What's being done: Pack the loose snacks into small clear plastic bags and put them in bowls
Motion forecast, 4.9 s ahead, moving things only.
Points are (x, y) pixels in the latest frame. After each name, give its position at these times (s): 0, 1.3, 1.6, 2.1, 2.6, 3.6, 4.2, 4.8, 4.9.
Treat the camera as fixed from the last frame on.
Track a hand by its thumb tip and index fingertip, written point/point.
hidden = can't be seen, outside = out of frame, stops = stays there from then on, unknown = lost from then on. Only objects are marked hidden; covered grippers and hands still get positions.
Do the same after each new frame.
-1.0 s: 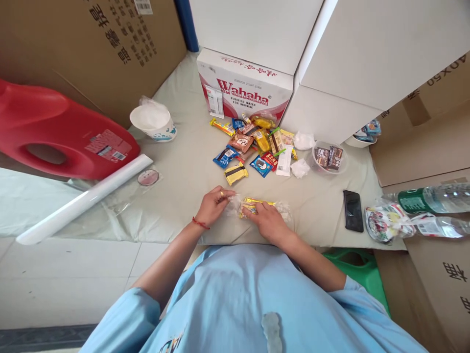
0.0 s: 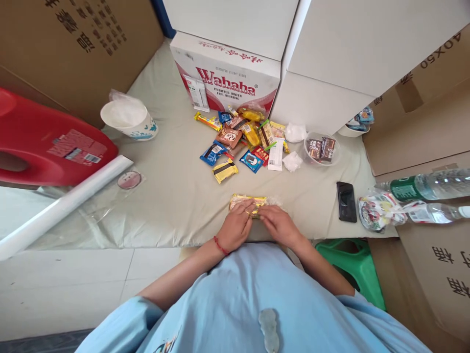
bundle of yellow snack bars in clear plastic: (248, 205) (236, 205) (241, 202) (334, 143) (316, 153) (325, 154) stops
small clear plastic bag: (292, 162) (292, 162) (292, 162) (292, 162) (292, 162) (283, 172) (271, 198) (276, 208) (273, 207)
left hand: (250, 216)/(260, 206) (236, 212)/(246, 202) (213, 213)/(219, 207) (208, 220)/(213, 215) (208, 219)/(212, 214) (217, 214)/(218, 211) (258, 194)/(255, 199) (268, 197)/(263, 202) (262, 195)/(258, 200)
right hand: (263, 216)/(255, 211) (243, 205)/(240, 203) (242, 215)/(238, 204) (340, 144)/(332, 136) (322, 151)/(315, 146) (285, 171)/(287, 173) (288, 191)/(289, 196) (291, 190)/(290, 194) (294, 189)/(292, 191)

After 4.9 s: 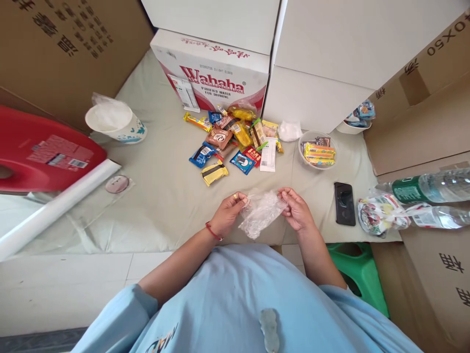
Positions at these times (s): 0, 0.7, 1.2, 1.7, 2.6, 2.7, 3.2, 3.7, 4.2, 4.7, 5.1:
small clear plastic bag: (261, 212) (242, 194) (242, 200) (225, 202) (235, 211) (234, 206) (240, 210) (246, 208) (247, 207) (250, 206) (250, 210)
left hand: (249, 199)/(246, 203) (218, 191)/(214, 195) (196, 185)/(191, 191) (249, 212)/(243, 217) (205, 214)/(194, 198) (218, 207)/(205, 194) (207, 179)/(208, 191) (229, 197)/(234, 187) (230, 198)/(236, 184) (230, 198)/(235, 184) (232, 205)/(236, 187)
right hand: (283, 192)/(282, 193) (272, 197)/(273, 202) (283, 198)/(284, 202) (243, 231)/(241, 227) (258, 217)/(263, 191) (247, 213)/(250, 192) (268, 184)/(268, 192) (265, 211)/(266, 194) (265, 224)/(270, 192) (260, 218)/(269, 204) (255, 246)/(259, 243)

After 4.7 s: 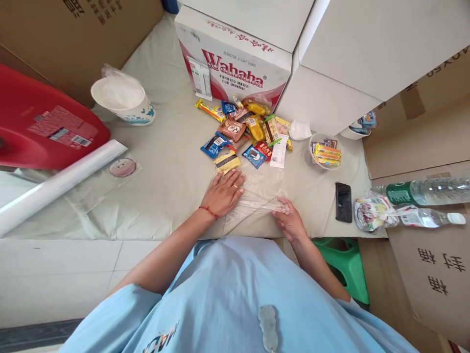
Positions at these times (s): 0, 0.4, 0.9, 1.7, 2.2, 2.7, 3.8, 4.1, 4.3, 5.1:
small clear plastic bag: (258, 199) (259, 203) (247, 206) stops
yellow snack bar: (289, 143) (289, 143) (289, 140) (263, 90) (261, 144) (260, 188) (257, 191) (250, 188) (258, 193) (241, 190)
yellow snack bar: (210, 111) (210, 111) (210, 111) (210, 111) (236, 154) (262, 196) (256, 203) (251, 199) (261, 200) (244, 197)
left hand: (242, 190)/(247, 177) (244, 197)/(248, 180) (229, 212)/(234, 197) (229, 213)/(233, 198) (227, 213)/(232, 197) (227, 210)/(233, 193) (226, 206)/(230, 190) (228, 208)/(231, 190) (230, 212)/(231, 192) (217, 212)/(222, 196)
right hand: (272, 211)/(278, 198) (268, 236)/(269, 234) (290, 150)/(290, 143) (266, 110)/(271, 108) unknown

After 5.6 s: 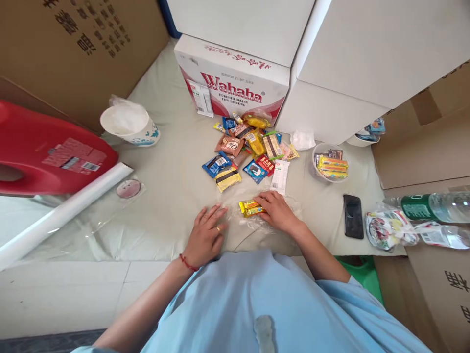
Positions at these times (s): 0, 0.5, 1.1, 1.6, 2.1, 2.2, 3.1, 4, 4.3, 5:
yellow and purple snack bar: (220, 127) (220, 127) (220, 127) (220, 127) (220, 127) (220, 127) (228, 106) (248, 204) stops
left hand: (219, 233)/(229, 227) (240, 232)/(234, 235) (236, 211)/(230, 207) (219, 212)/(215, 207) (217, 223)/(221, 225) (220, 224)/(221, 228) (217, 232)/(225, 221) (219, 227)/(227, 219) (231, 221)/(231, 212) (230, 223)/(231, 208)
right hand: (259, 213)/(252, 199) (256, 214)/(250, 199) (253, 217)/(250, 201) (255, 219)/(252, 204) (253, 223)/(249, 207) (252, 223)/(249, 207) (221, 103)/(220, 102) (277, 190)/(272, 188) (271, 200)/(271, 204) (270, 195)/(270, 191)

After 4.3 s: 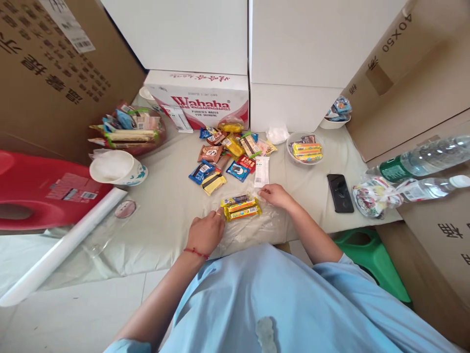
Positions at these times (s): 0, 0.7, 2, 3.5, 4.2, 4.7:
small clear plastic bag: (244, 218) (248, 220) (249, 218) (238, 224) (239, 218) (236, 207)
left hand: (223, 220)/(223, 213) (223, 222)/(223, 210) (223, 220)/(219, 206) (211, 217)/(209, 203) (205, 229)/(210, 232) (188, 221)/(195, 209)
right hand: (258, 193)/(260, 198) (253, 188)/(254, 185) (252, 199)/(259, 193) (247, 202)/(243, 199) (268, 226)/(264, 227) (252, 185)/(248, 178)

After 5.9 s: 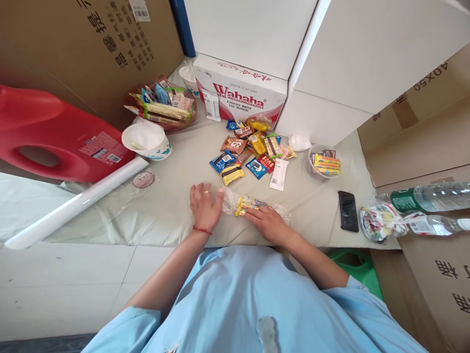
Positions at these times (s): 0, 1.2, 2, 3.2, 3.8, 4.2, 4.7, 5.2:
small clear plastic bag: (251, 208) (261, 220) (263, 214) (265, 212) (264, 209) (250, 199) (249, 205) hidden
yellow snack bar: (250, 207) hidden (256, 213) (259, 208) (260, 208) (254, 207) (246, 204) hidden
yellow snack bar: (245, 213) hidden (257, 219) (260, 213) (262, 214) (255, 213) (245, 211) hidden
white paper bowl with blue pattern: (147, 141) hidden (319, 115) (368, 122) hidden hidden hidden hidden
wad of crumpled clear plastic bags: (145, 133) hidden (278, 137) (278, 137) (278, 137) (278, 137) (278, 137) hidden
left hand: (218, 195)/(215, 191) (252, 227)/(258, 211) (251, 224)/(258, 207) (253, 223)/(260, 206) (257, 223)/(264, 205) (256, 222)/(263, 205) (223, 219)/(231, 209) (217, 223)/(223, 219)

